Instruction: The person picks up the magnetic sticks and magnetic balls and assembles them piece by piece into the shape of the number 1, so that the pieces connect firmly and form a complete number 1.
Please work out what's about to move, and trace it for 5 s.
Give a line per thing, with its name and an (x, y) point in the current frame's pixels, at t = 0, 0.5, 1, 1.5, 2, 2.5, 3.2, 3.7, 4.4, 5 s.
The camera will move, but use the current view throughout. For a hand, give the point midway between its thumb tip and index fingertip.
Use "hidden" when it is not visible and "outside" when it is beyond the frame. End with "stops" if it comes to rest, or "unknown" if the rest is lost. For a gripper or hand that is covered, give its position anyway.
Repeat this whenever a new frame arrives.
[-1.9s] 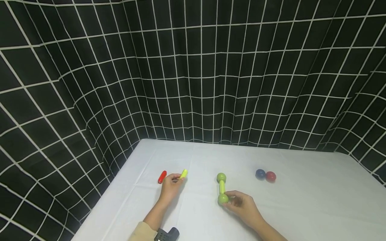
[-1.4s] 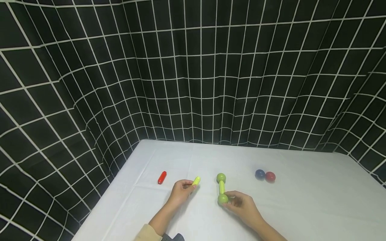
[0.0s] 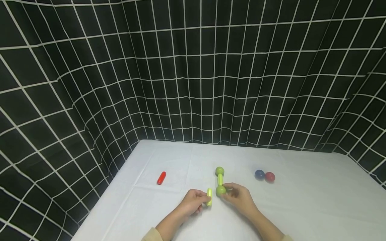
yellow-green magnetic stick: (209, 197) (213, 202) (216, 204) (218, 203) (220, 203) stops
left hand: (214, 199) (219, 203) (221, 205) (223, 204) stops
right hand: (225, 191) (225, 190) (224, 190) (225, 190) (225, 190) (225, 190) (226, 189) (238, 191) (261, 193) (272, 190)

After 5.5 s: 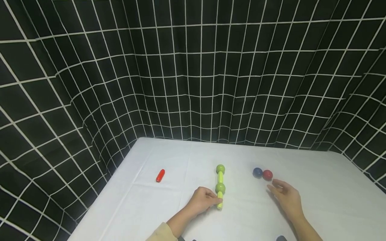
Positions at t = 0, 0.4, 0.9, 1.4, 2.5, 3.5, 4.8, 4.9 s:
red magnetic ball: (268, 175) (268, 175) (267, 175) (268, 175) (269, 177) (262, 191) (238, 203) (236, 204)
right hand: (275, 184) (276, 179) (274, 175) (273, 175) (275, 177) (267, 192) (241, 204) (239, 205)

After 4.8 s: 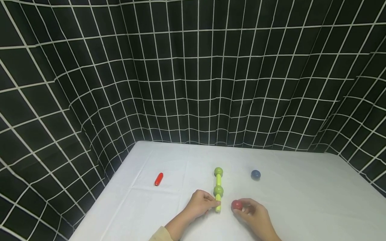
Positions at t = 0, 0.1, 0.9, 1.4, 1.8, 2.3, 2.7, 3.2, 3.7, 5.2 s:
red magnetic ball: (236, 206) (234, 207) (224, 215) (220, 217) stops
left hand: (223, 204) (223, 204) (223, 203) (223, 204) (222, 204) (223, 204) (222, 203) (220, 203) (205, 205) (164, 191)
right hand: (240, 206) (237, 208) (226, 216) (223, 218) stops

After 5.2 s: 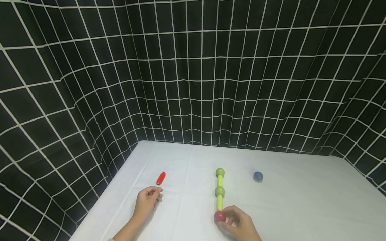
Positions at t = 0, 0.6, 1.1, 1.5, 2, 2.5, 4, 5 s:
yellow-green magnetic stick: (220, 203) (220, 203) (220, 203) (220, 203) (220, 203) (220, 203) (221, 200) (220, 193)
two green balls joined by a stick: (220, 181) (220, 181) (220, 181) (220, 181) (220, 181) (220, 181) (221, 179) (220, 173)
red magnetic ball: (220, 216) (220, 216) (220, 216) (220, 216) (220, 216) (220, 216) (221, 213) (220, 204)
red magnetic stick: (161, 179) (161, 179) (161, 178) (161, 177) (161, 177) (161, 176) (173, 195) (195, 205)
left hand: (165, 191) (159, 183) (162, 179) (165, 178) (164, 180) (162, 179) (177, 197) (198, 206)
right hand: (223, 218) (223, 218) (224, 218) (224, 218) (223, 219) (223, 218) (224, 216) (224, 206)

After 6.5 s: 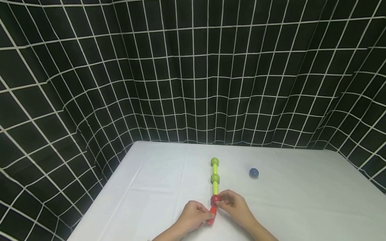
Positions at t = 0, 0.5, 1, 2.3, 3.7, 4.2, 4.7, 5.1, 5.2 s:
right hand: (219, 200) (220, 200) (220, 200) (226, 195) (264, 171) (258, 171) (255, 172) stops

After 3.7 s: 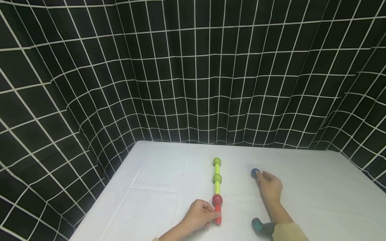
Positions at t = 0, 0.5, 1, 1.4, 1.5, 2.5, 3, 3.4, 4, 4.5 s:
blue magnetic ball: (255, 173) (253, 172) (251, 173) (250, 174) (251, 174) (244, 184) (238, 198) (236, 208) (229, 224) (223, 232)
right hand: (265, 172) (260, 171) (257, 173) (256, 173) (257, 174) (248, 184) (242, 197) (238, 208) (231, 224) (224, 232)

